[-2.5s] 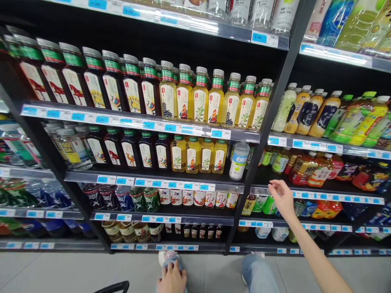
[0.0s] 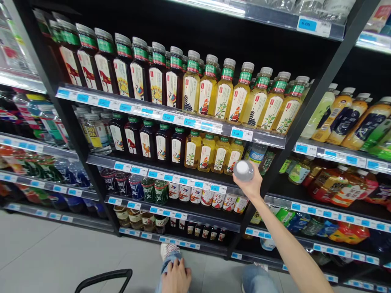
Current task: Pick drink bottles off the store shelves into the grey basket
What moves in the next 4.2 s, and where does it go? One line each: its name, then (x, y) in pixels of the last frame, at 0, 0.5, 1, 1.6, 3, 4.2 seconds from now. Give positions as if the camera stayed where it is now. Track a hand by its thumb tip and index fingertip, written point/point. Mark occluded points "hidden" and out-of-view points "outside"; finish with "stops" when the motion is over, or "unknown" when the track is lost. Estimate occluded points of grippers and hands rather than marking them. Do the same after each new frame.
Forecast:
clear bottle with blue and white label: (244, 171) (258, 250) (253, 290) outside outside outside
left hand: (182, 270)/(182, 263) (184, 268)/(184, 267) outside outside outside outside
right hand: (235, 174)/(247, 163) (242, 253)/(257, 230) unknown

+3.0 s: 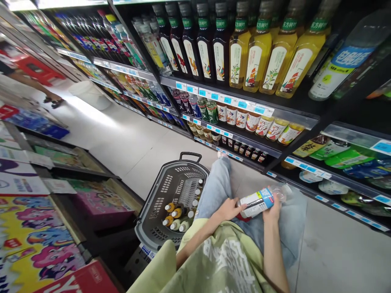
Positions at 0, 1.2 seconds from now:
clear bottle with blue and white label: (261, 201) (220, 189)
left hand: (246, 206)/(241, 207) (211, 193)/(208, 188)
right hand: (272, 192)/(271, 188) (246, 193)/(249, 187)

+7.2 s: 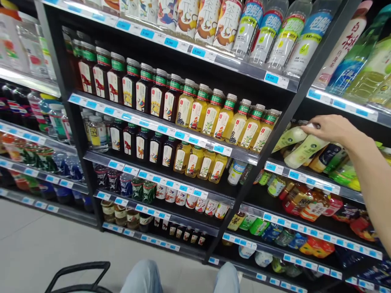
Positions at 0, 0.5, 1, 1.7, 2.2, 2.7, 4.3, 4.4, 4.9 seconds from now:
pale green drink bottle with white cap: (291, 137) (297, 134) (268, 205) outside outside hidden outside outside outside
pale green drink bottle with white cap: (307, 150) (317, 149) (292, 225) outside outside outside outside stops
right hand: (302, 128)/(309, 126) (304, 120)/(317, 126) unknown

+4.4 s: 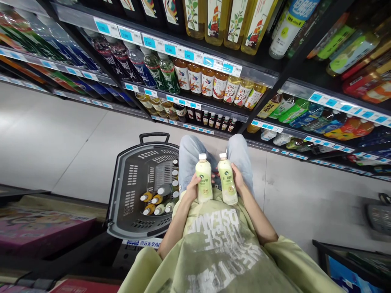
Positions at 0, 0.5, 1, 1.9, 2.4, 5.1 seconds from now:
pale green drink bottle with white cap: (203, 179) (194, 184) hidden hidden hidden hidden
pale green drink bottle with white cap: (227, 181) (228, 181) (227, 183) (223, 180) (218, 182) hidden
left hand: (202, 177)/(208, 169) (194, 185)/(191, 171) unknown
right hand: (229, 163)/(221, 165) (226, 167)/(222, 164) (225, 169)/(221, 167) (218, 168)/(219, 165) (209, 180)/(208, 168) (205, 175)/(206, 175)

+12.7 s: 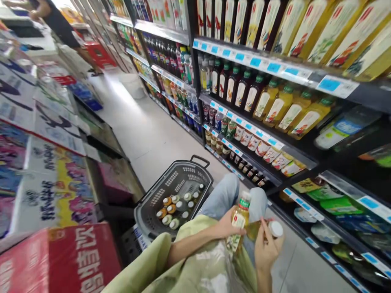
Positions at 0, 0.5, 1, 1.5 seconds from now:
yellow tea bottle with green neck band: (238, 223) (215, 207) (205, 195) (200, 194)
yellow tea bottle with green neck band: (263, 231) (260, 228) (257, 219) (260, 221)
left hand: (246, 235)/(242, 214) (216, 194)/(219, 194) (210, 186)/(209, 187) (208, 185)/(207, 178)
right hand: (261, 226)/(259, 221) (258, 223)/(260, 219) (257, 211)/(271, 211) (261, 212)/(276, 211)

